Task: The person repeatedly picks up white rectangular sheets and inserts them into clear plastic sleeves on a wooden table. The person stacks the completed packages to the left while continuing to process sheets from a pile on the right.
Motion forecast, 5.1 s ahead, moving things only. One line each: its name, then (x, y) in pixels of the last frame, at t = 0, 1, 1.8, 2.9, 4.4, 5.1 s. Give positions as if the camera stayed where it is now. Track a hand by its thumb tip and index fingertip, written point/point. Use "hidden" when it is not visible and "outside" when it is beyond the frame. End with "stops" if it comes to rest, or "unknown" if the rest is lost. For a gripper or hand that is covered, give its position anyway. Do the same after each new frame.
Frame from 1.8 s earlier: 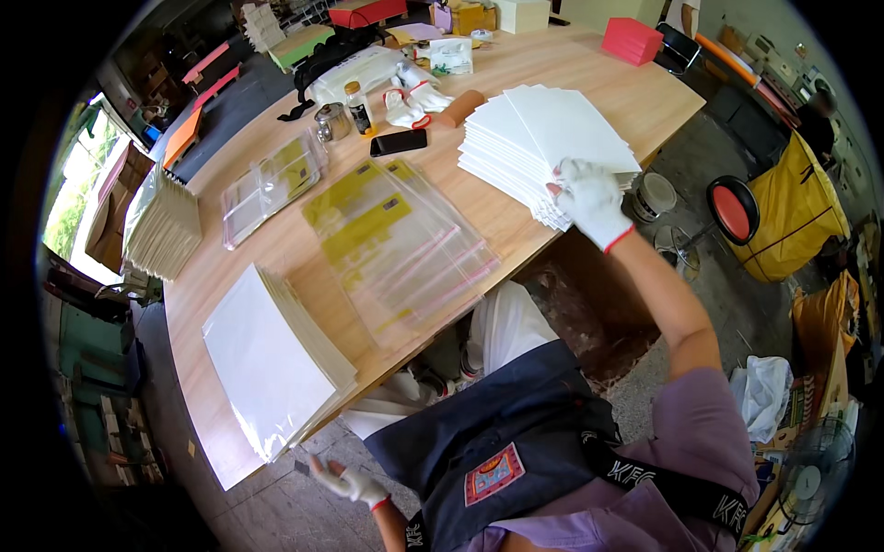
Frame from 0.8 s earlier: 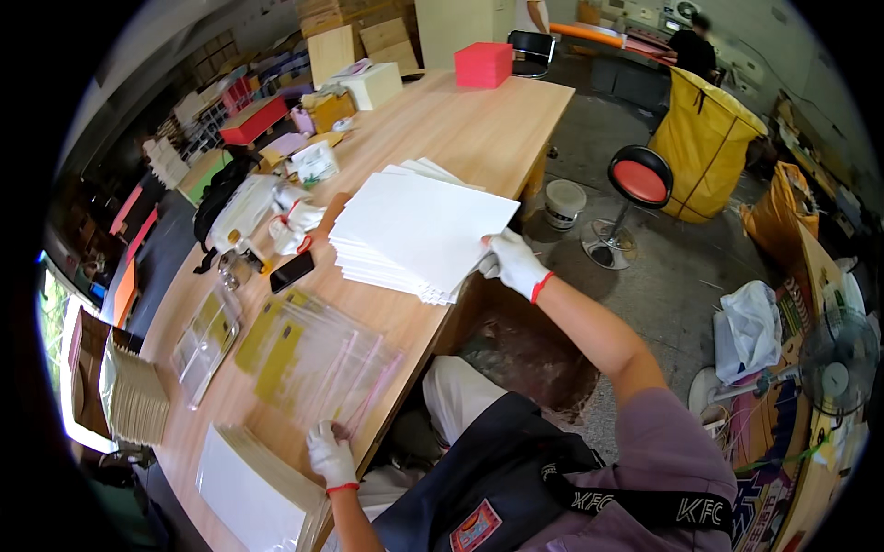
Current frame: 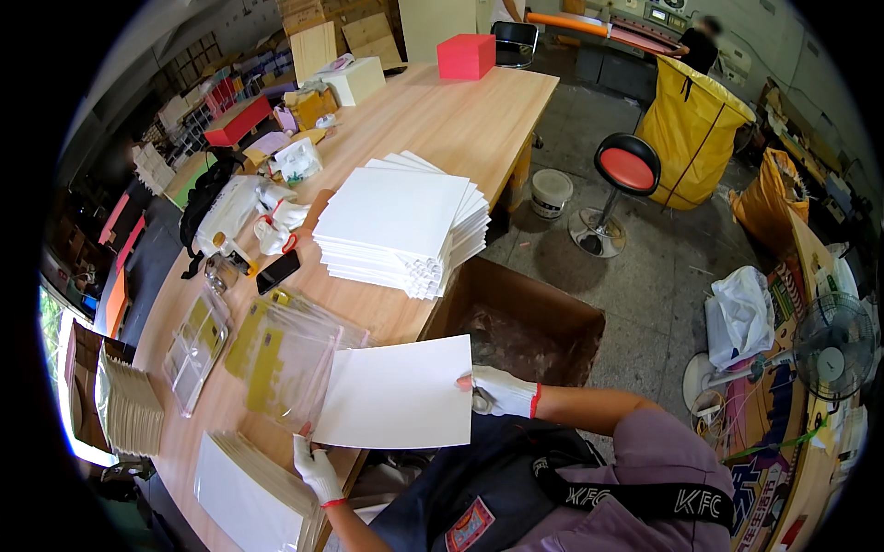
white rectangular sheet: (396, 393) (406, 381) (380, 407) (337, 408) (239, 512) (248, 509)
clear plastic sleeve with yellow header: (293, 373) (288, 369) (348, 404) (334, 411) (238, 512) (248, 509)
left hand: (316, 448)/(309, 428) (322, 421)/(328, 421) (419, 431)/(413, 424) (382, 485)/(391, 485) outside (374, 524)/(367, 517)
right hand: (458, 381)/(454, 387) (475, 358)/(464, 362) (435, 417)/(431, 421) (466, 309)/(467, 312) (302, 501)/(317, 502) (450, 230)/(457, 240)

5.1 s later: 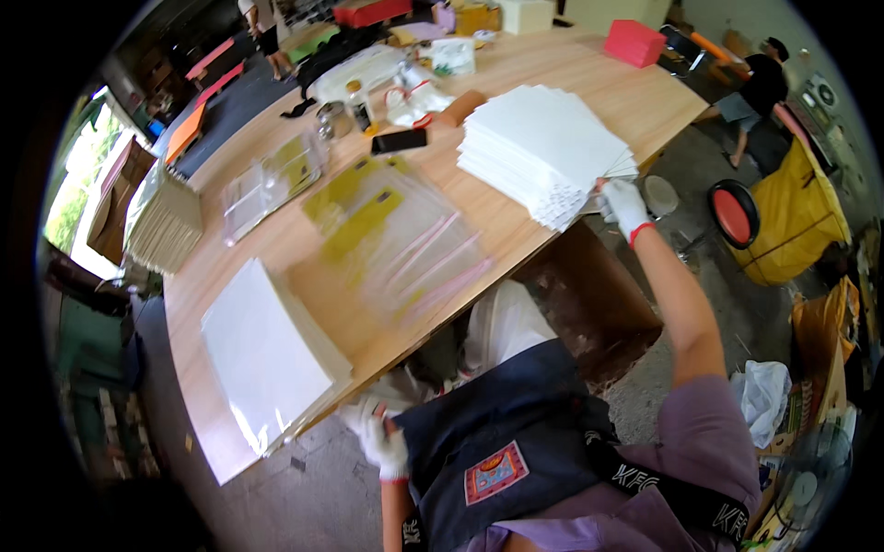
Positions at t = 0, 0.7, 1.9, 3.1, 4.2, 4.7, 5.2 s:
white rectangular sheet: (555, 135) (576, 170) (494, 303) (412, 282) (413, 294) (406, 300) (284, 326)
clear plastic sleeve with yellow header: (394, 255) (395, 245) (381, 244) (401, 274) (405, 289) (400, 293) (283, 327)
left hand: (385, 417)/(383, 408) (407, 317)/(403, 301) (390, 324)/(391, 302) (467, 349)/(471, 342) (416, 394)/(411, 383) (405, 377)/(396, 370) (283, 428)/(267, 411)
right hand: (599, 181)/(599, 192) (622, 197)/(620, 198) (567, 306)/(555, 297) (482, 325)/(466, 326) (610, 332)/(611, 323) (487, 303)/(498, 304) (395, 335)/(395, 341)

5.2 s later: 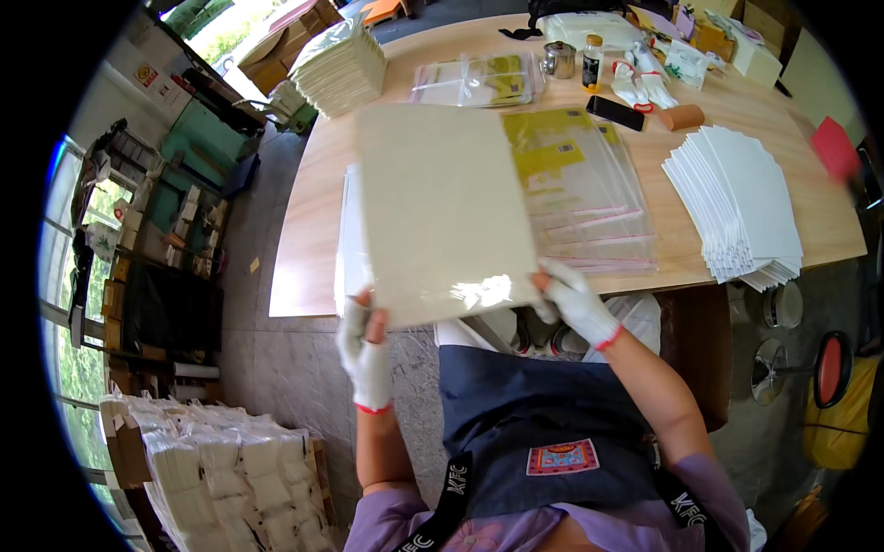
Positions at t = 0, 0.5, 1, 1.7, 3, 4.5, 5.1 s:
white rectangular sheet: (445, 214) (401, 227) stops
white rectangular sheet: (753, 193) (753, 193) (754, 199) (749, 222) (632, 303) (572, 238) (571, 241)
clear plastic sleeve with yellow header: (445, 214) (401, 227) stops
clear plastic sleeve with yellow header: (573, 207) (573, 207) (573, 207) (557, 204) (562, 192) (572, 238) (571, 241)
thin adhesive backing strip: hidden hidden hidden hidden hidden (590, 311) (668, 304)
left hand: (383, 306)/(376, 282) (381, 327)/(364, 303) (544, 503)/(570, 490) (554, 279)/(554, 266) (538, 269)/(553, 250) (531, 323)/(537, 331) (531, 333)/(539, 324)
right hand: (539, 281)/(534, 286) (637, 270)/(637, 261) (753, 254)/(763, 246) (781, 286)/(770, 284) (683, 354)/(675, 339) (559, 337)/(562, 331) (670, 341)/(673, 338)

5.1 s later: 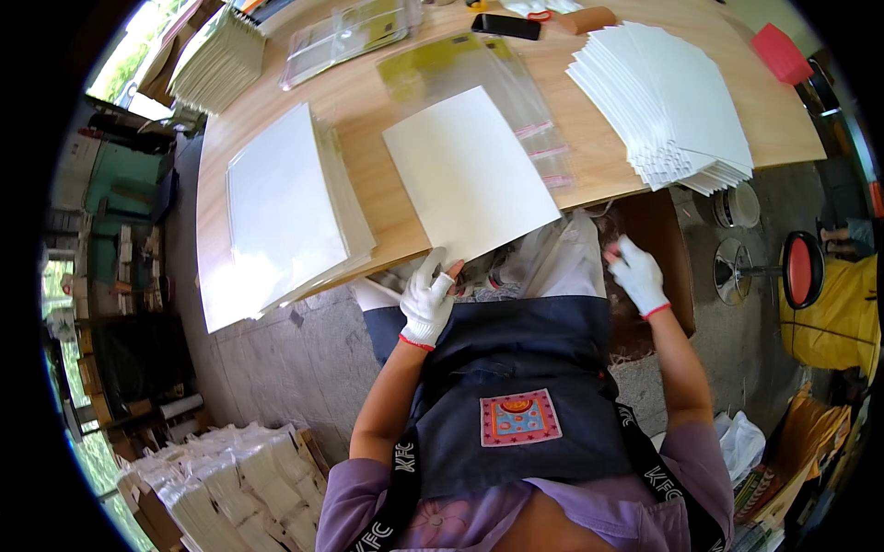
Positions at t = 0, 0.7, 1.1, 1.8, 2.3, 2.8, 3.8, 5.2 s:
white rectangular sheet: (470, 172) (466, 186) (373, 190) (275, 208) stops
white rectangular sheet: (693, 94) (693, 94) (693, 94) (693, 94) (703, 103) (695, 133) (546, 262) (470, 173)
clear plastic sleeve with yellow header: (470, 172) (466, 186) (373, 190) (275, 208) stops
clear plastic sleeve with yellow header: hidden hidden hidden (462, 119) (462, 119) (473, 124) (476, 120) (467, 167)
left hand: (450, 280)/(454, 269) (432, 266)/(422, 250) (337, 308)/(316, 278) (279, 335)/(266, 324) (444, 219)/(450, 195) (462, 204)/(457, 178) (420, 191)/(432, 176) (509, 269)/(506, 257)
right hand: (612, 261)/(616, 256) (561, 249)/(567, 249) (479, 231)/(474, 233) (543, 176)/(549, 168) (684, 150)/(692, 145) (731, 200)/(723, 206) (612, 272)/(596, 263) (535, 249)/(520, 244)

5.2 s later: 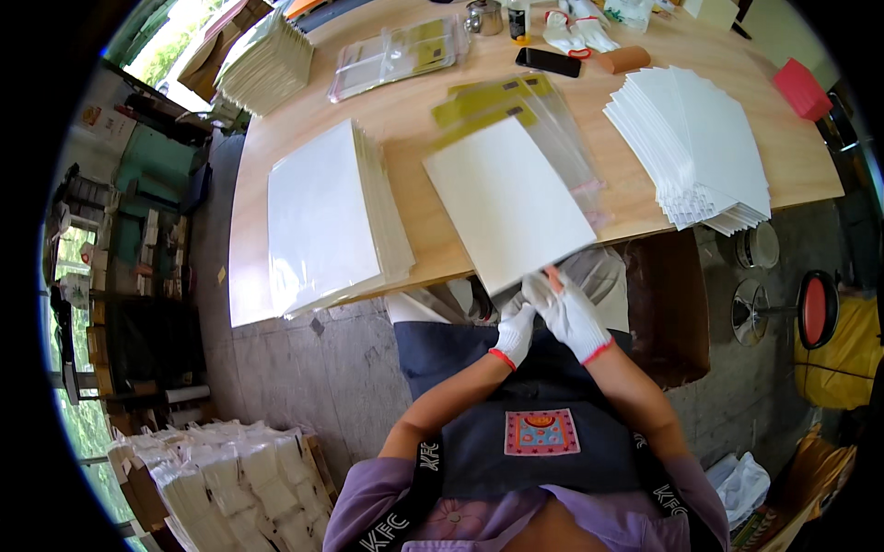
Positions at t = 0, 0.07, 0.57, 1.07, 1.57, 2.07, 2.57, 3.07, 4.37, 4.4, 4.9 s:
white rectangular sheet: (508, 203) (505, 199) (501, 200) (511, 207) (494, 210) (444, 211) (324, 217) stops
white rectangular sheet: (718, 141) (718, 141) (718, 141) (718, 141) (718, 141) (718, 141) (718, 141) (727, 147) (591, 277) (590, 276) (575, 266)
clear plastic sleeve with yellow header: (506, 197) (504, 196) (502, 200) (512, 206) (494, 209) (445, 211) (324, 217) stops
clear plastic sleeve with yellow header: hidden hidden hidden hidden hidden hidden (509, 187) (509, 187) (503, 162) stops
thin adhesive backing strip: hidden hidden (536, 271) (677, 324) hidden hidden hidden hidden hidden hidden hidden
left hand: (537, 298)/(535, 287) (529, 295)/(530, 287) (478, 295)/(487, 300) (464, 312)/(465, 304) (462, 284)/(457, 283) (400, 291)/(393, 270) (286, 316)/(274, 303) (484, 306)/(485, 287) (472, 229)/(481, 220) (473, 230)/(483, 221) (473, 241)/(478, 207)
right hand: (564, 280)/(550, 274) (555, 273)/(540, 266) (490, 303)/(497, 291) (672, 330)/(677, 325) (573, 255)/(584, 248) (543, 263)/(538, 269) (424, 243)/(430, 260) (704, 183)/(710, 178) (664, 313)/(652, 311) (662, 313)/(651, 312) (633, 312)/(628, 310)

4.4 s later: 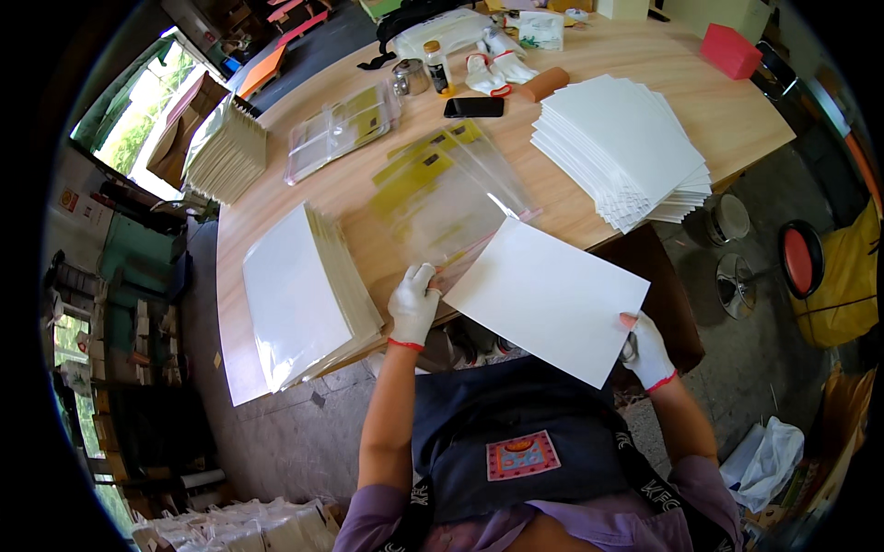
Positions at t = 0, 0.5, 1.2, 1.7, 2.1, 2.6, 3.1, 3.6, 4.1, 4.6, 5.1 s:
white rectangular sheet: (547, 299) (530, 293) (458, 245) (449, 248) (454, 254) (453, 255) (442, 265) (291, 297) stops
white rectangular sheet: (630, 138) (630, 138) (630, 138) (630, 138) (630, 138) (630, 138) (630, 138) (630, 138) (630, 138) (632, 147) (578, 239)
clear plastic sleeve with yellow header: (439, 215) (436, 215) (459, 244) (451, 247) (455, 253) (453, 255) (442, 265) (291, 297) stops
thin adhesive backing strip: hidden hidden hidden (501, 304) (610, 270) hidden hidden hidden hidden hidden hidden
left hand: (429, 284)/(436, 274) (430, 294)/(425, 263) (496, 327)/(500, 317) (447, 336)/(459, 338) (445, 345)/(453, 347) (450, 347)/(448, 339) (427, 339)/(415, 326) (273, 376)/(262, 366) (389, 386)/(386, 376) (459, 292)/(449, 266) (433, 281)/(437, 271)
right hand: (625, 314)/(615, 317) (595, 321)/(591, 321) (532, 303)/(513, 302) (462, 337)/(464, 328) (648, 257)/(643, 263) (548, 303)/(539, 286) (532, 297)/(534, 306) (350, 326)/(371, 335) (670, 210)/(664, 212) (670, 194)/(664, 198) (672, 254)/(658, 238)

